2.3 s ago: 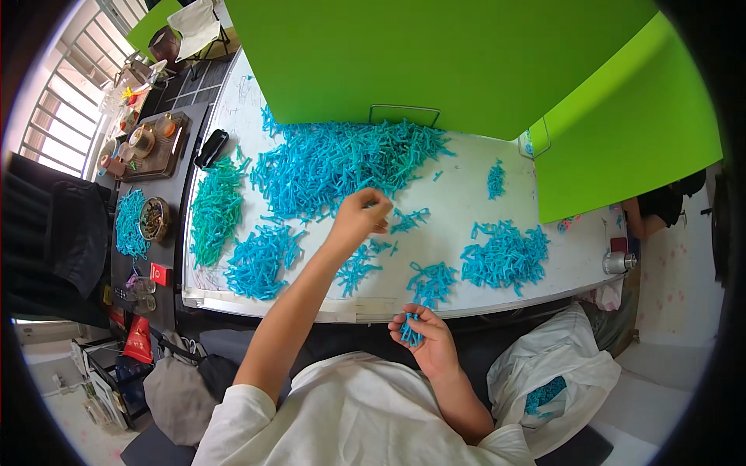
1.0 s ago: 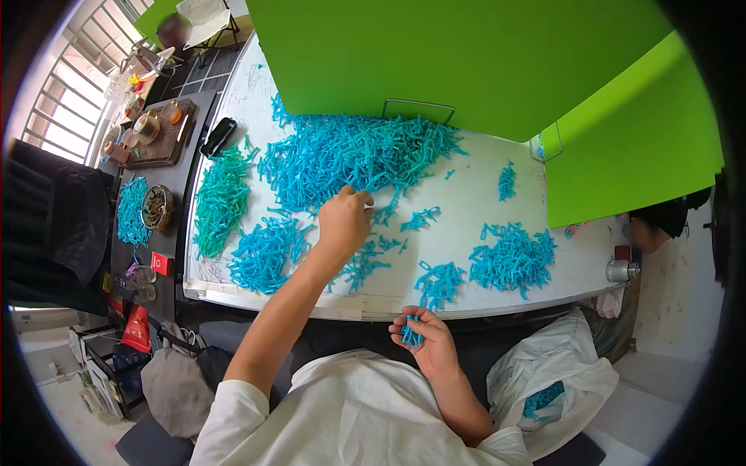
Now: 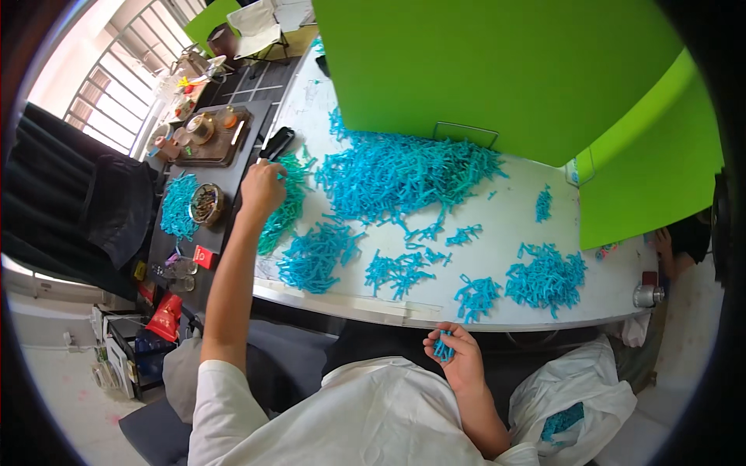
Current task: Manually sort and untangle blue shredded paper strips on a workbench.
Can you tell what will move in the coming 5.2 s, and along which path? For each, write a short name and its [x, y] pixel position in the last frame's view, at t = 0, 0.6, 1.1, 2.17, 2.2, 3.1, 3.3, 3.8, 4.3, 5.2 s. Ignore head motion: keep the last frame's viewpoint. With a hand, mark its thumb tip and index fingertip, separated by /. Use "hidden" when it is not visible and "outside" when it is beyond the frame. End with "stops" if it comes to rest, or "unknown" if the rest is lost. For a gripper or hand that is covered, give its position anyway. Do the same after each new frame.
left hand: [280, 181]/[283, 176] [328, 194]/[329, 185] [443, 212]/[434, 209] [444, 229]/[441, 224] [445, 228]/[441, 224] [436, 237]/[434, 233] [385, 232]/[393, 225] [381, 236]/[391, 231] [379, 282]/[384, 280] [441, 233]/[429, 236]

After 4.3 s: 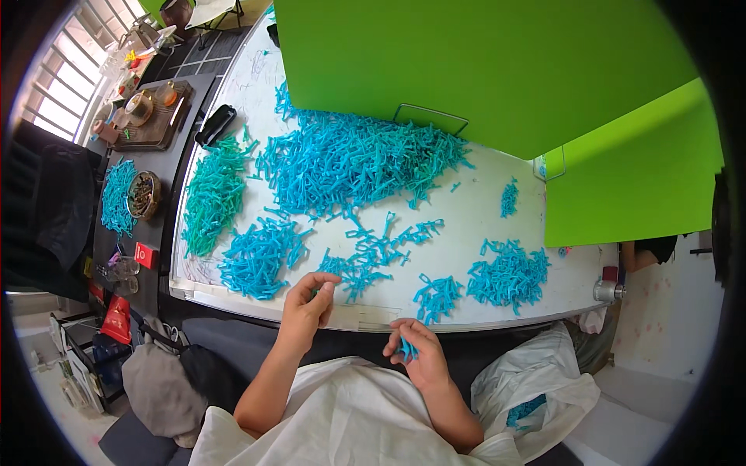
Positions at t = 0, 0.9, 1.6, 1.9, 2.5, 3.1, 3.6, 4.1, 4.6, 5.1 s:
small bunch of blue strips: [407, 348] [417, 344] hidden hidden hidden [412, 319] [410, 328] [396, 322] [402, 321] [409, 316]
few teal-green strips: hidden hidden [347, 270] [346, 298] [355, 305] [280, 261] hidden hidden hidden hidden
left hand: [331, 285]/[336, 283] [398, 228]/[384, 231] [374, 267]/[376, 252] [358, 302]/[363, 295] [360, 282]/[372, 277] [294, 252]/[298, 250] [219, 163]/[226, 149] [340, 305]/[350, 290] [382, 328]/[376, 315] [348, 246]/[345, 239]
right hand: [405, 327]/[395, 327] [406, 339]/[405, 330] [437, 257]/[440, 255] [414, 195]/[425, 201] [419, 238]/[419, 246] [389, 313]/[385, 314] [391, 325]/[387, 327] [405, 298]/[386, 291] [413, 303]/[398, 294] [408, 310]/[399, 308]

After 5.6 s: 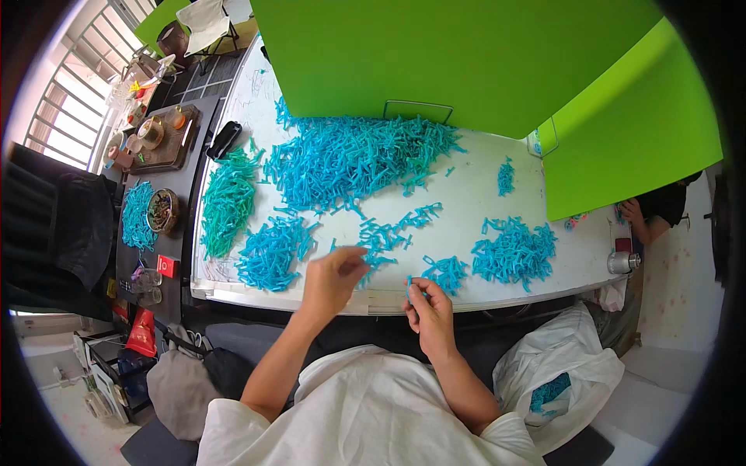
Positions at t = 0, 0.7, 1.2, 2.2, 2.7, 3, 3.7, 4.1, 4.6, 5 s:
small bunch of blue strips: [417, 291] [418, 299] [460, 324] [426, 304] [425, 294] [417, 290] [419, 293] [413, 304] [462, 287] [437, 291]
left hand: [363, 266]/[360, 257] [386, 293]/[384, 290] [427, 282]/[426, 276] [397, 291]/[405, 280] [367, 238]/[370, 232] [392, 287]/[394, 280] [393, 294]/[396, 288] [396, 303]/[397, 295] [355, 246]/[355, 241] [357, 240]/[356, 235]
right hand: [412, 289]/[407, 285] [407, 294]/[403, 291] [468, 302]/[457, 296] [425, 303]/[419, 300] [422, 297]/[418, 292] [415, 292]/[411, 285] [413, 297]/[412, 291] [408, 308]/[406, 303] [452, 278]/[456, 273] [436, 300]/[428, 281]

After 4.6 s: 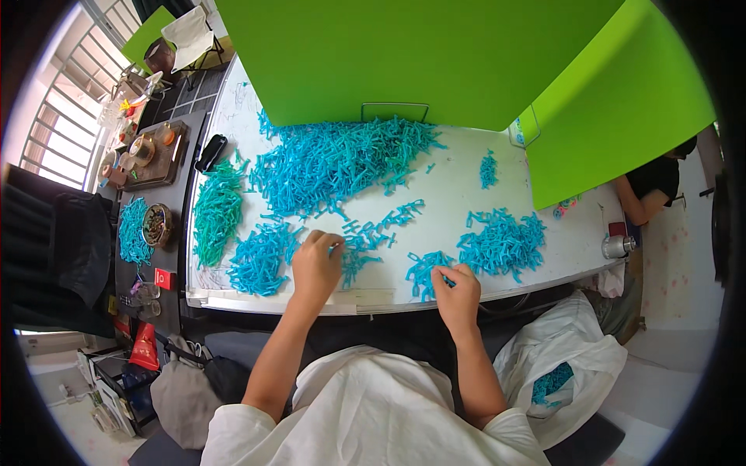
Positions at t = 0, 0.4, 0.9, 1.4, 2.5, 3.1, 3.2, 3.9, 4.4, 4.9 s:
small bunch of blue strips: [449, 282] [423, 287] [385, 300] [379, 301] [383, 303] [378, 311] [378, 312] [395, 309] [396, 304] [372, 291]
left hand: [340, 248]/[340, 242] [342, 242]/[341, 237] [358, 303]/[355, 297] [365, 305]/[364, 300] [368, 309]/[367, 303] [370, 314]/[369, 309] [371, 316]/[370, 309] [364, 262]/[362, 257] [370, 242]/[370, 233] [367, 294]/[369, 288]
right hand: [439, 273]/[442, 268] [422, 296]/[414, 277] [384, 309]/[382, 298] [384, 308]/[380, 303] [387, 311]/[382, 305] [382, 320]/[378, 316] [379, 321]/[377, 317] [403, 316]/[401, 313] [402, 313]/[400, 309] [384, 294]/[384, 289]

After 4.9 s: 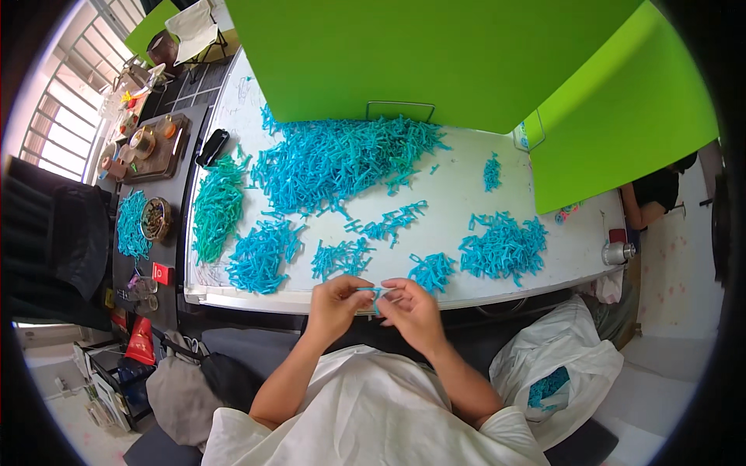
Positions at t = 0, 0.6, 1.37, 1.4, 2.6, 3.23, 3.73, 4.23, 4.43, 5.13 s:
small bunch of blue strips: [373, 292] [351, 309] [364, 329] [364, 329] [363, 335] [368, 333] [367, 333] [367, 341] [366, 341] [537, 284]
left hand: [368, 294]/[370, 289] [351, 306]/[352, 301] [362, 315]/[364, 313] [362, 314]/[364, 313] [365, 320]/[362, 318] [368, 314]/[365, 314] [369, 315]/[365, 314] [373, 326]/[368, 326] [370, 324]/[366, 323] [360, 319]/[360, 313]
right hand: [385, 295]/[385, 290] [399, 243]/[406, 238] [383, 311]/[379, 305] [386, 310]/[382, 303] [379, 322]/[378, 314] [386, 315]/[386, 308] [383, 316]/[384, 309] [375, 331]/[379, 324] [378, 324]/[382, 317] [535, 279]/[534, 278]

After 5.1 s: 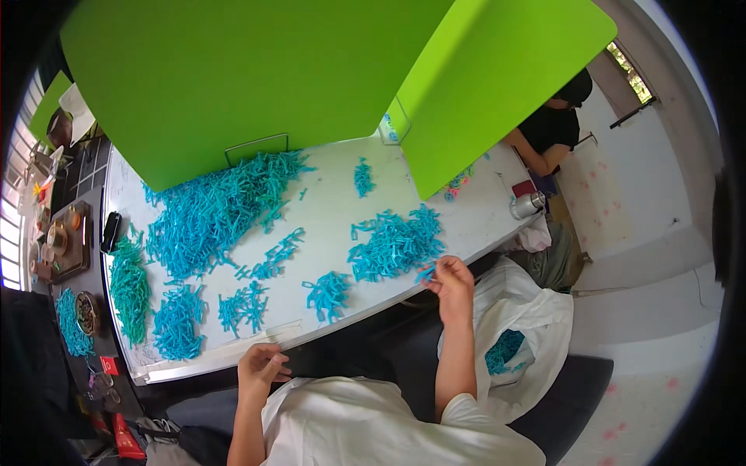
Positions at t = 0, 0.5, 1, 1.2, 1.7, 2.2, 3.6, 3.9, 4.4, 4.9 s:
small bunch of blue strips: [427, 274] [436, 263] [390, 238] [430, 241] [452, 243] stops
short blue strip: hidden hidden hidden hidden hidden hidden [288, 312] [302, 323] [363, 313] [317, 312]
left hand: [281, 356]/[280, 350] [285, 354]/[284, 350] [288, 359]/[288, 354] [285, 360]/[286, 356] [305, 339]/[299, 332] [261, 311]/[259, 307] [275, 321]/[274, 311] [297, 332]/[295, 329] [316, 305]/[313, 300] [310, 318]/[305, 314]
right hand: [438, 264]/[437, 264] [441, 247]/[441, 244] [382, 234]/[385, 230] [430, 233]/[433, 228] [463, 237]/[466, 237] [462, 237]/[468, 231] [299, 303]/[283, 304] [309, 323]/[300, 318] [364, 309]/[363, 307] [322, 317]/[323, 314]

